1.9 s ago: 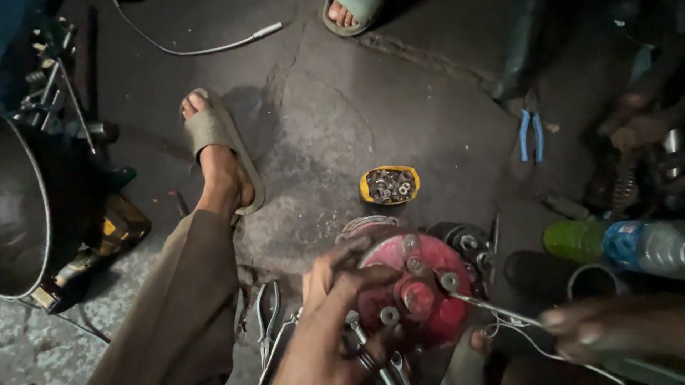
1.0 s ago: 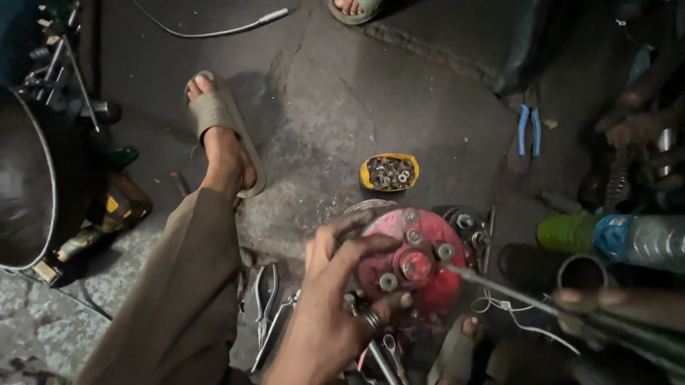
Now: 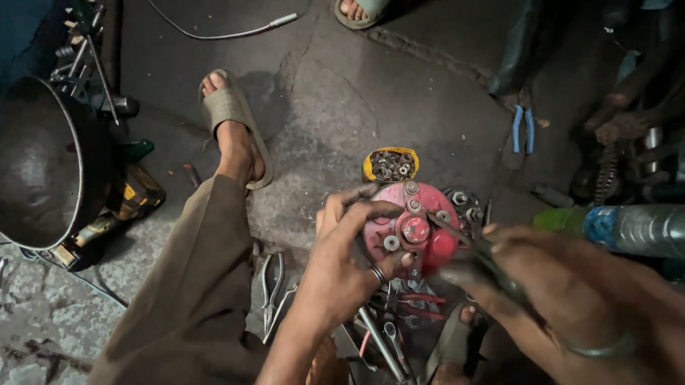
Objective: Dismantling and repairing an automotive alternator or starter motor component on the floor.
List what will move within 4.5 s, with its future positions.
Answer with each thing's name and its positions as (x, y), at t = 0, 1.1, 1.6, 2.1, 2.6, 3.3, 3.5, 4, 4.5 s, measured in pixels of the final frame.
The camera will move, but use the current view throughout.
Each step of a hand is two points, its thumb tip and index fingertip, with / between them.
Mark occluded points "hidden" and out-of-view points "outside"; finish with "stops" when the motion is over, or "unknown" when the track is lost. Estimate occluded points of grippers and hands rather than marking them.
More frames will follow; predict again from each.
starter motor with red end cap: (412, 229) (413, 230) (410, 225) (409, 226) (406, 228) (411, 227) (410, 226) (401, 228) (397, 228)
green-handled screwdriver: (492, 262) (496, 252) (489, 247) (481, 242) (482, 237) (516, 231) (507, 224) (474, 249) hidden
left hand: (409, 264)/(393, 211) (407, 264)/(393, 212) (399, 261)/(393, 208) (404, 262)/(392, 210) (402, 262)/(390, 210) (400, 255)/(397, 208) (398, 256)/(394, 207) (392, 255)/(385, 204) (392, 255)/(383, 202)
right hand: (473, 277)/(492, 239) (479, 284)/(512, 244) (431, 274)/(462, 232) (429, 261)/(473, 230) (424, 228)/(467, 218) (488, 218)/(474, 242) (481, 209)/(476, 241) (501, 206)/(448, 240) (474, 181)/(444, 183)

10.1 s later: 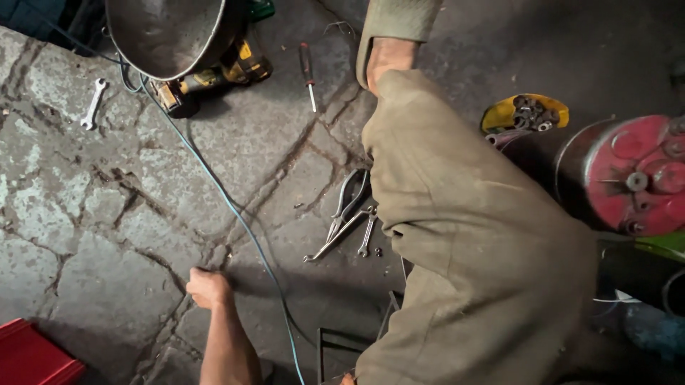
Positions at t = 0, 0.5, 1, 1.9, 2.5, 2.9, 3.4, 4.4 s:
small screw: hidden hidden hidden hidden (588, 328) (600, 323) (595, 328) (618, 350)
left hand: (209, 270)/(204, 273) (219, 264)/(208, 267) (285, 199)/(286, 190) (330, 196)/(337, 188) (561, 318)/(561, 307) (591, 321)/(598, 312) (586, 327)/(588, 316) (595, 340)/(593, 325)

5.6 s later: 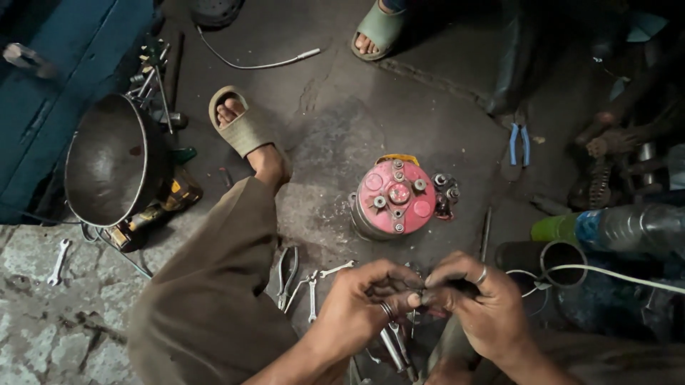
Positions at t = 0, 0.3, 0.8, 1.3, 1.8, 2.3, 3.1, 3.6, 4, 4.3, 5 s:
ratchet wrench: (402, 344) (402, 344) (402, 344) (402, 344) (402, 344) (402, 344) (402, 344) (402, 344) (392, 332) (397, 339) (401, 327)
small screw: (422, 292) (423, 286) (417, 277) (413, 251) (394, 210) (395, 207) hidden hidden hidden hidden hidden
left hand: (417, 301)/(420, 287) (414, 297)/(422, 280) (413, 283)/(409, 270) (403, 257)/(395, 249) (374, 231)/(365, 224) (363, 221)/(355, 217) (372, 221)/(371, 207) (393, 211)/(400, 195) (395, 220)/(403, 202) (390, 224)/(406, 206) (389, 221)/(403, 202)
right hand: (428, 296)/(433, 285) (440, 287)/(439, 276) (427, 288)/(431, 266) (429, 256)/(428, 238) (414, 218)/(402, 203) (415, 219)/(404, 206) (457, 194)/(471, 206) (392, 326)/(400, 321) (396, 315)/(403, 312) (396, 340)/(401, 340) (401, 340)/(406, 336)

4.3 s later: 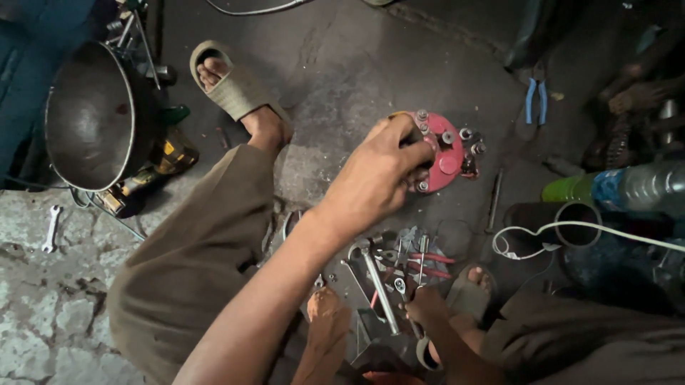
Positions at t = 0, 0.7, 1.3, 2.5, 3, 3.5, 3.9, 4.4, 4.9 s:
ratchet wrench: (406, 301) (409, 289) (391, 264) (384, 245) (386, 249) (400, 236) (424, 239) (529, 338) outside
small metal socket: hidden hidden hidden hidden hidden hidden hidden (407, 234) (427, 269)
left hand: (413, 176)/(432, 156) (412, 174)/(429, 151) (423, 187)/(429, 156) (328, 161)/(332, 154) (305, 233)/(304, 227) (323, 232)/(327, 228) (350, 214)/(355, 204) (395, 238)/(403, 228) (420, 272)/(426, 256)
right hand: (401, 303)/(406, 303) (407, 303)/(411, 298) (406, 244)/(396, 265) (386, 240)/(378, 239) (392, 240)/(389, 254) (398, 239)/(391, 252) (401, 231)/(394, 242) (438, 238)/(414, 247) (461, 269)/(432, 260)

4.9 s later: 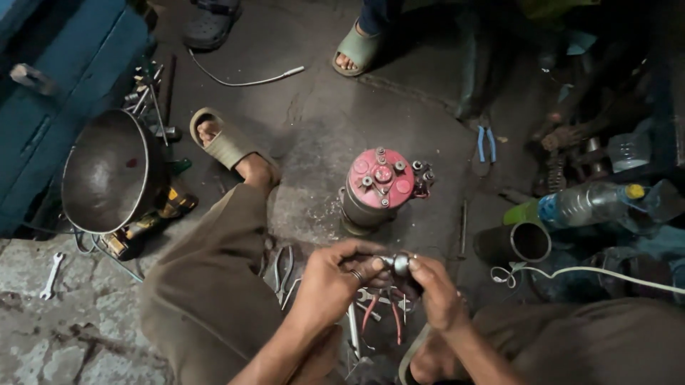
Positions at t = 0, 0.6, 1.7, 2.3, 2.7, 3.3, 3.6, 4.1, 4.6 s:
ratchet wrench: (408, 279) (430, 243) (400, 186) (405, 187) (411, 172) (417, 204) (414, 186) (423, 200) (422, 178)
small metal socket: (386, 261) (405, 226) hidden hidden hidden hidden hidden hidden hidden
left hand: (380, 263)/(385, 251) (401, 236)/(402, 221) (365, 164)/(371, 151) (382, 184)/(385, 167) (381, 186)/(386, 177) (383, 185)/(386, 177) (382, 185)/(383, 176) (385, 182)/(387, 173) (388, 179)/(393, 170)
right hand: (418, 266)/(396, 262) (436, 221)/(420, 242) (398, 192)/(397, 174) (402, 197)/(400, 180) (415, 185)/(415, 167) (420, 209)/(427, 190) (419, 189)/(415, 171) (425, 208)/(432, 190) (420, 190)/(420, 168)

